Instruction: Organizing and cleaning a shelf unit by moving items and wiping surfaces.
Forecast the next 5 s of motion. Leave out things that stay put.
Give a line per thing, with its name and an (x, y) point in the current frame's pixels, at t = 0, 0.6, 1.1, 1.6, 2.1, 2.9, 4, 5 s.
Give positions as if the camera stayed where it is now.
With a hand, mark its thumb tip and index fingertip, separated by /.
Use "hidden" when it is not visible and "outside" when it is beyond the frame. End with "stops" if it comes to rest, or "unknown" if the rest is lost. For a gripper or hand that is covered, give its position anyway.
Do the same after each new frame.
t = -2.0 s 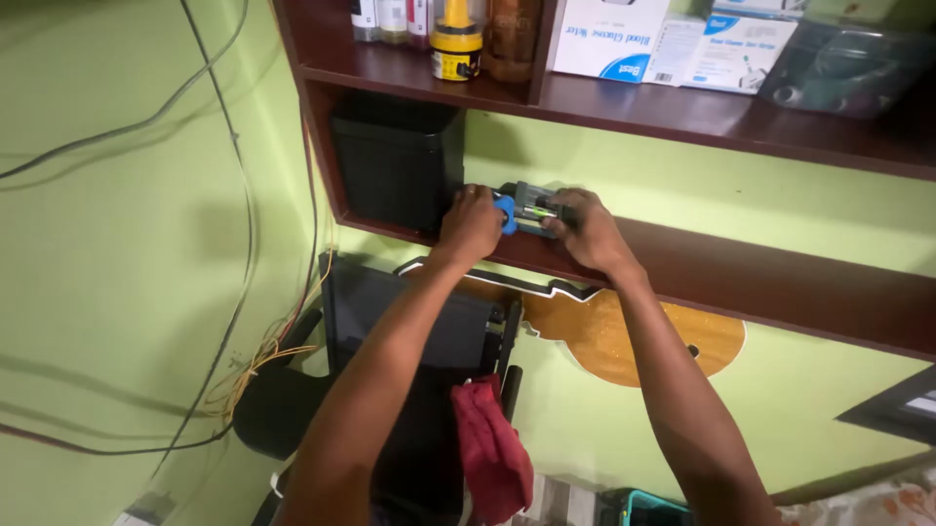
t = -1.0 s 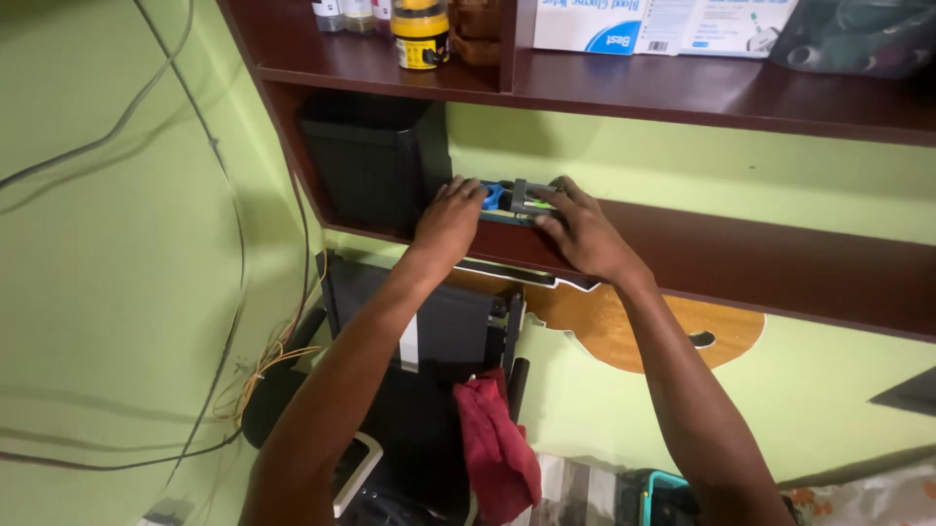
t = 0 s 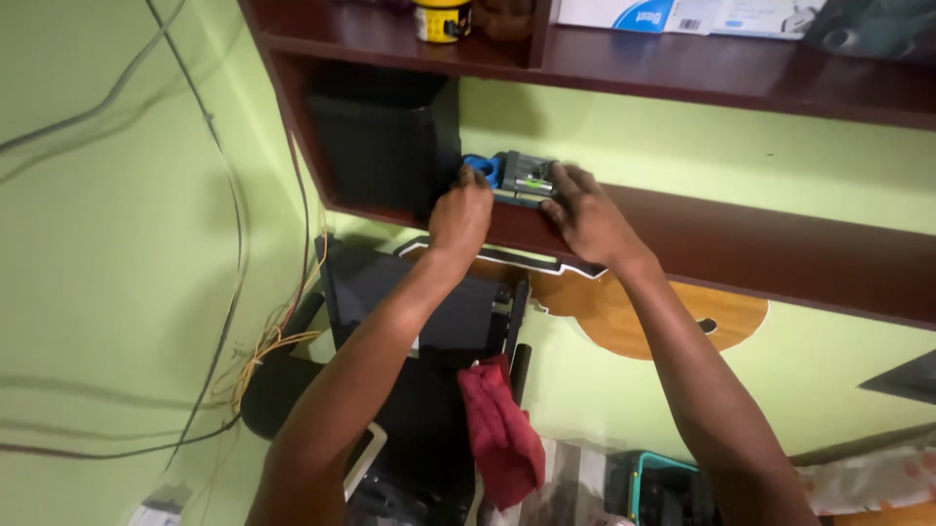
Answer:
teal tray of small items: (497, 184) (558, 222) hidden hidden hidden hidden hidden hidden
red cloth: (502, 432) (497, 443) (499, 389) (437, 432) (296, 433) (565, 416) outside outside
left hand: (473, 193)/(471, 177) (468, 423)/(474, 409) (411, 501)/(414, 487) outside/(298, 485) (397, 508)/(323, 459) outside/(496, 465) outside outside
right hand: (545, 204)/(558, 162) (514, 462)/(528, 411) (520, 426)/(512, 396) (449, 412)/(436, 390) (323, 420)/(291, 428) (636, 440)/(623, 425) outside outside

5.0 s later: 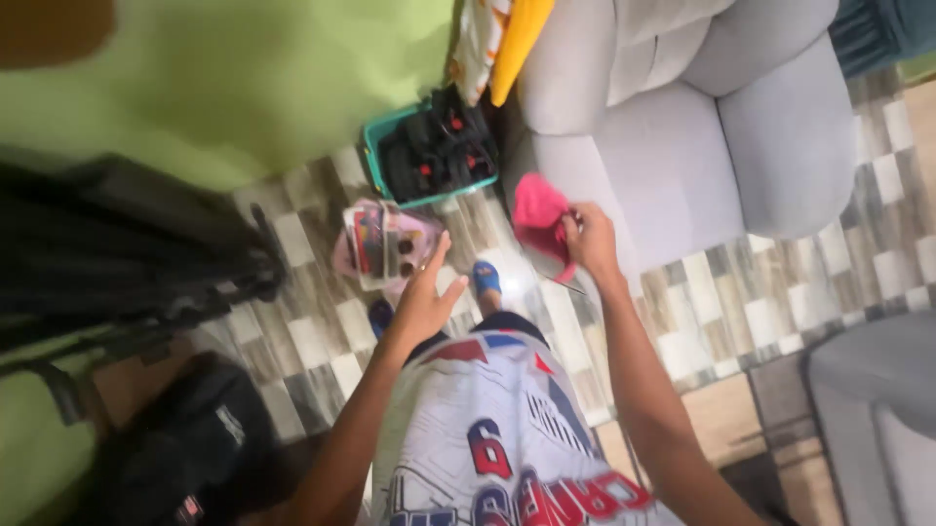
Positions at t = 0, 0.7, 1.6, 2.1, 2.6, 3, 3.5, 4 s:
red cloth: (541, 222) (588, 150) stops
round wire-frame sunglasses: (405, 257) (405, 257) (403, 215) (397, 214) (397, 210) (408, 202) (416, 195) (400, 196)
clear watercolor paint case: (374, 241) (374, 241) (374, 241) (380, 194) (388, 183) (380, 187) (381, 185) (383, 196)
left hand: (466, 282)/(443, 232) (407, 291)/(376, 255) (375, 265)/(360, 246) (382, 230)/(372, 219) (397, 222)/(384, 214) (386, 228)/(380, 220) (391, 219)/(386, 214) (380, 220)/(371, 213)
right hand: (564, 214)/(565, 202) (489, 259)/(485, 236) (412, 223)/(421, 217) (403, 192)/(413, 179) (401, 200)/(410, 189) (426, 183)/(429, 176) (421, 205)/(433, 192) (393, 205)/(407, 191)

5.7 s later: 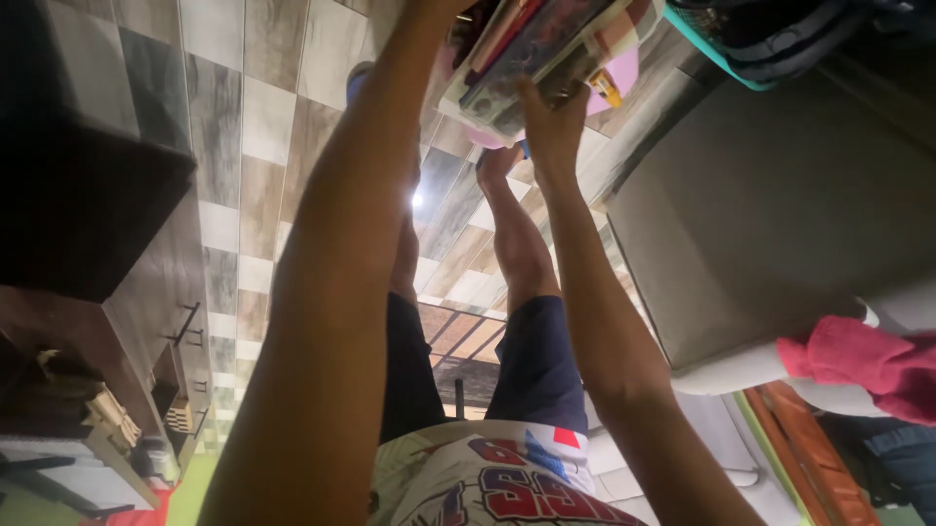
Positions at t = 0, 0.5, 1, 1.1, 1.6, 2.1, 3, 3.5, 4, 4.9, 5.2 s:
yellow-green plastic clip: hidden hidden (423, 18) (409, 28) (465, 144) (835, 198) hidden hidden hidden hidden hidden
tan and black checkered strap: hidden hidden (405, 91) (403, 100) (405, 143) hidden hidden hidden hidden hidden hidden
round wire-frame sunglasses: (556, 91) (557, 73) (554, 81) (552, 88) (556, 195) stops
right hand: (515, 83)/(552, 74) (524, 97)/(573, 72) (536, 109)/(588, 87) (540, 117)/(588, 93) (486, 206)/(497, 174) outside unknown

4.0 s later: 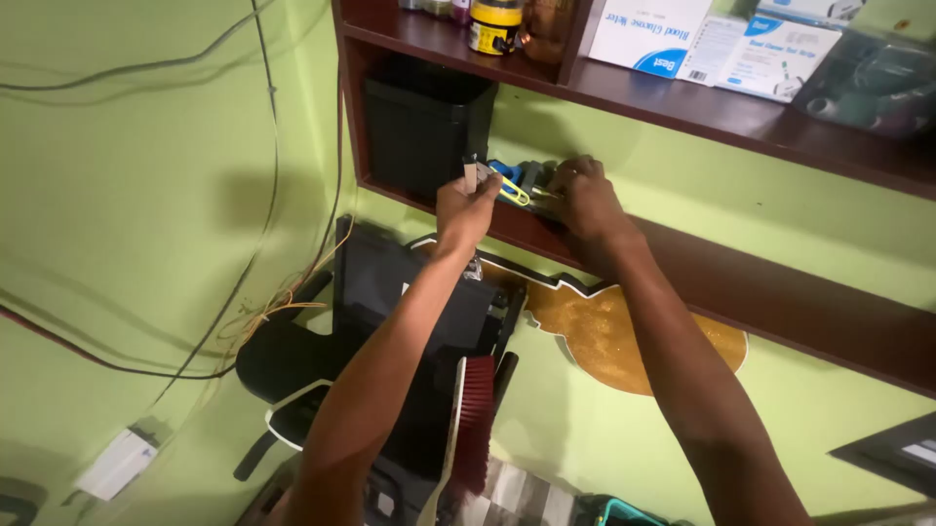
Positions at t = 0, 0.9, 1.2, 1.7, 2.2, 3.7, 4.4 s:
teal tray of small items: (515, 187) (515, 187) (515, 187) (515, 187) (515, 187) (561, 212) hidden
gray battery charger: (544, 181) (599, 199) (594, 216) (610, 223) (610, 223) (622, 229) hidden
yellow-green plastic clip: (509, 188) (515, 188) (532, 201) (539, 190) (548, 205) (548, 205) hidden
tan and black checkered strap: (471, 178) (476, 176) (488, 178) (466, 172) (505, 224) (563, 196) hidden
left hand: (498, 175)/(499, 180) (505, 173)/(507, 177) (518, 181)/(517, 187) (493, 168)/(495, 186) (473, 160)/(504, 161) (539, 226)/(536, 181) outside
right hand: (550, 205)/(554, 187) (611, 202)/(605, 184) (587, 205)/(594, 183) (550, 187)/(553, 182) (521, 272)/(523, 229) (634, 256)/(637, 235) outside

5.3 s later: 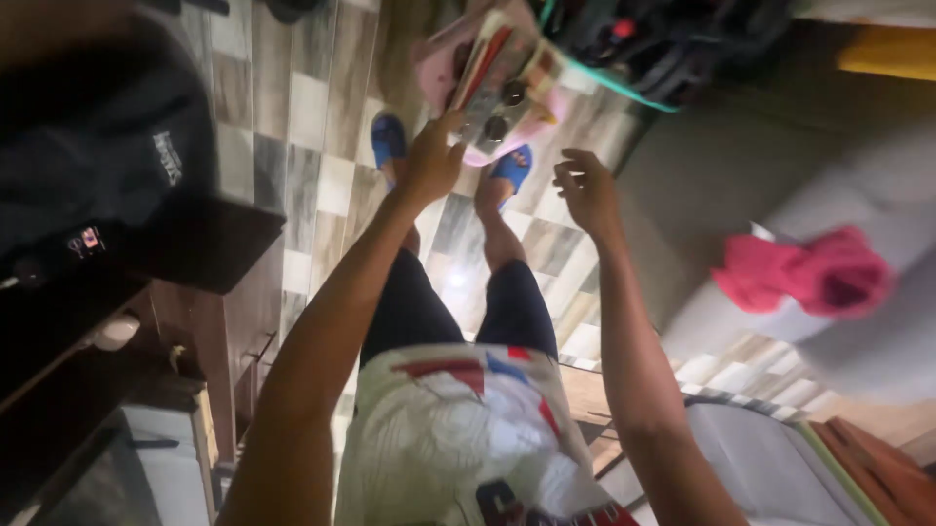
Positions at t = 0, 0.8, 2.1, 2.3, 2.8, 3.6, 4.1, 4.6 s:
dark brown sunglasses: hidden hidden hidden hidden (530, 126) (447, 124) hidden hidden
rose-gold cosmetic tube: hidden hidden (471, 79) (464, 87) (460, 100) (407, 143) hidden hidden
small yellow tube: (544, 115) (544, 115) (552, 123) (543, 125) (535, 125) (549, 166) hidden hidden
left hand: (465, 143)/(461, 117) (483, 100)/(477, 68) (473, 88)/(464, 94) (468, 97)/(460, 101) (469, 108)/(463, 114) (437, 145)/(432, 158) outside unknown
right hand: (558, 169)/(562, 151) (520, 113)/(522, 98) (558, 127)/(564, 121) (549, 129)/(552, 121) (542, 126)/(546, 114) (557, 121)/(564, 83) unknown

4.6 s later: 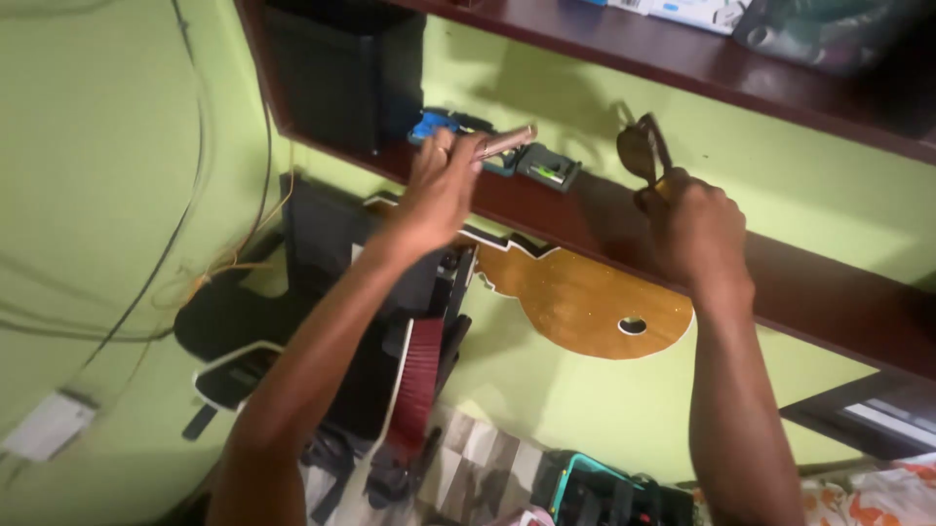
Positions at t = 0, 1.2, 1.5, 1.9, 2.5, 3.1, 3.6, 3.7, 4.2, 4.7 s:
dark brown sunglasses: (643, 149) (543, 106) (543, 106) (543, 106) (543, 106) (543, 106) (543, 106) (543, 106) (610, 155) (621, 151)
rose-gold cosmetic tube: (505, 143) (476, 139) (453, 110) stops
small yellow tube: (663, 187) (523, 139) (491, 86) outside outside outside outside stops
left hand: (474, 161)/(479, 141) (454, 133)/(451, 109) (452, 119)/(442, 66) outside outside outside outside (422, 38)/(403, 36) (546, 177)/(551, 157) (560, 178)/(562, 161)
right hand: (643, 193)/(664, 192) (505, 141)/(519, 102) (462, 102)/(484, 49) (404, 28)/outside (441, 16)/outside (438, 18)/outside (520, 91)/(537, 53) (567, 124)/(580, 97) (625, 182)/(642, 154) (627, 172)/(638, 159)

